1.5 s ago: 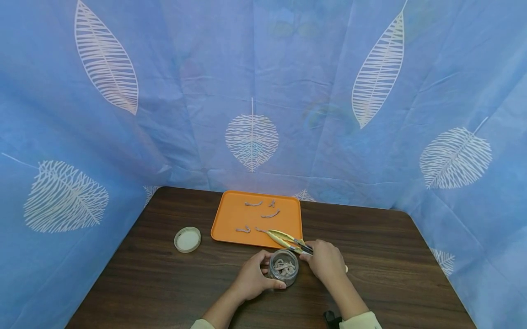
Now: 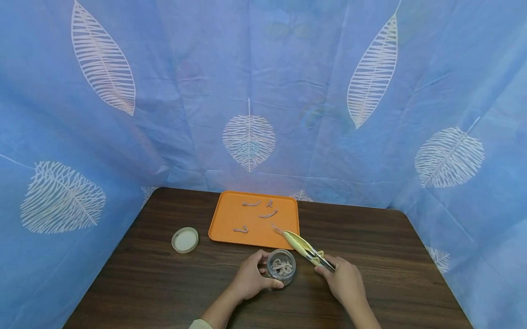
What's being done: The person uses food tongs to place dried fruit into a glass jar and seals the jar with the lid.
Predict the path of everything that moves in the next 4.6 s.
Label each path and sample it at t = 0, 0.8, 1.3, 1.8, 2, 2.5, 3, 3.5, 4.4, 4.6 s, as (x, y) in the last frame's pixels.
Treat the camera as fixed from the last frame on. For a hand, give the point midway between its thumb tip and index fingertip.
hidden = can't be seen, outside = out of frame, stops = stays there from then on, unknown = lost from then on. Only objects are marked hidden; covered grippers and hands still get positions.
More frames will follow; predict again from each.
yellow-tipped food tongs: (311, 253) (318, 266) (321, 271) (322, 281) (322, 282) (326, 282) (333, 282) (326, 278) (298, 243) (295, 239)
dried fruit strip: (278, 230) (282, 236) (280, 240) (279, 253) (279, 257) (281, 261) (281, 261) hidden hidden hidden
right hand: (325, 262) (332, 274) (336, 280) (339, 291) (340, 293) (344, 293) (351, 293) (343, 287) (313, 250) (308, 244)

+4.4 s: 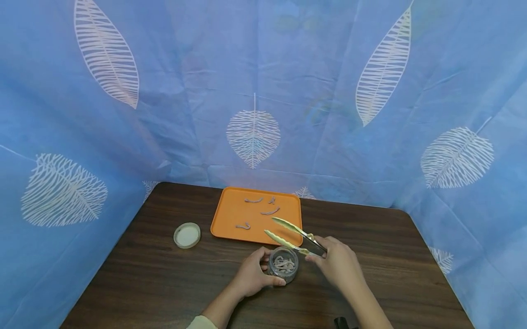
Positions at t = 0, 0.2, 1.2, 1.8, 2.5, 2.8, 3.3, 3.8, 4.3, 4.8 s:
yellow-tipped food tongs: (301, 241) (298, 237) (278, 233) (277, 233) (278, 234) (279, 234) (285, 236) (294, 240) (302, 246) (310, 252)
hooked dried fruit strip: (244, 227) (244, 227) (244, 227) (242, 226) (243, 225) (244, 225) (250, 224) (259, 224) (267, 225) (274, 229)
right hand: (317, 249) (311, 242) (290, 236) (287, 235) (289, 237) (291, 237) (298, 239) (308, 245) (317, 252) (326, 261)

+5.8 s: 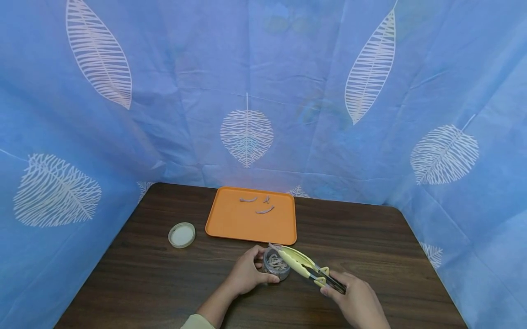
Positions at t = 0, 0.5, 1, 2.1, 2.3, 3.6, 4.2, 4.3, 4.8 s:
yellow-tipped food tongs: (315, 272) (317, 277) (326, 266) (314, 238) (307, 233) (290, 223) stops
right hand: (329, 280) (333, 285) (339, 273) (326, 244) (320, 239) (303, 230) stops

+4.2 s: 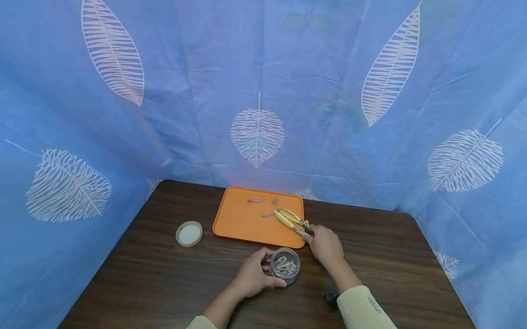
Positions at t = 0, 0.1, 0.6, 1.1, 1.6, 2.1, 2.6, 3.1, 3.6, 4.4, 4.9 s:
yellow-tipped food tongs: (299, 227) (299, 227) (300, 227) (305, 229) (311, 233) (318, 237) (325, 244) (333, 259) (338, 273) (330, 282) (324, 282)
long curved dried fruit strip: (270, 215) (270, 215) (269, 215) (273, 216) (279, 217) (284, 218) (289, 222) (296, 231) (298, 246) (289, 259) hidden
right hand: (313, 231) (312, 231) (313, 233) (318, 235) (324, 239) (333, 245) (339, 253) (349, 268) (355, 285) (347, 293) (341, 292)

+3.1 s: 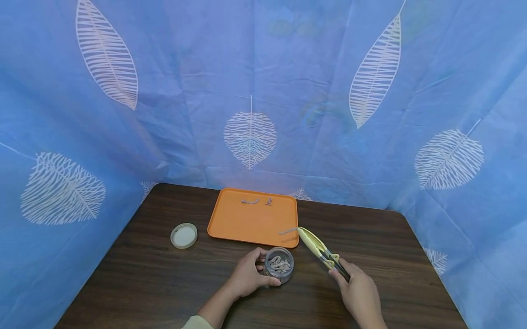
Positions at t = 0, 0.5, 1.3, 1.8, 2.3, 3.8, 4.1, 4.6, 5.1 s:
yellow-tipped food tongs: (326, 257) (331, 271) (323, 279) (317, 279) (315, 276) (293, 230) (292, 227) (288, 224) (287, 222)
long curved dried fruit strip: (289, 230) (291, 244) (282, 257) hidden hidden hidden hidden hidden hidden
right hand: (341, 266) (347, 282) (339, 289) (334, 289) (329, 286) (307, 238) (305, 234) (301, 230) (298, 229)

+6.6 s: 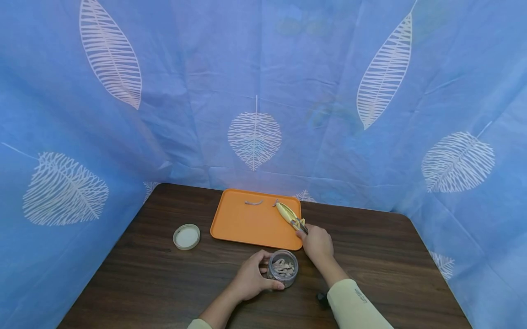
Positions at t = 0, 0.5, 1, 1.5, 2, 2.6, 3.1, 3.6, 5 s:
yellow-tipped food tongs: (296, 223) (298, 226) (302, 233) (306, 241) (311, 253) (319, 272) (321, 285) (322, 291) (317, 254)
small curled dried fruit piece: (276, 204) (277, 207) (278, 211) (282, 214) (284, 221) (288, 237) (286, 250) (284, 264) hidden
right hand: (306, 229) (310, 233) (315, 241) (320, 249) (325, 261) (333, 282) (337, 295) (337, 302) (331, 260)

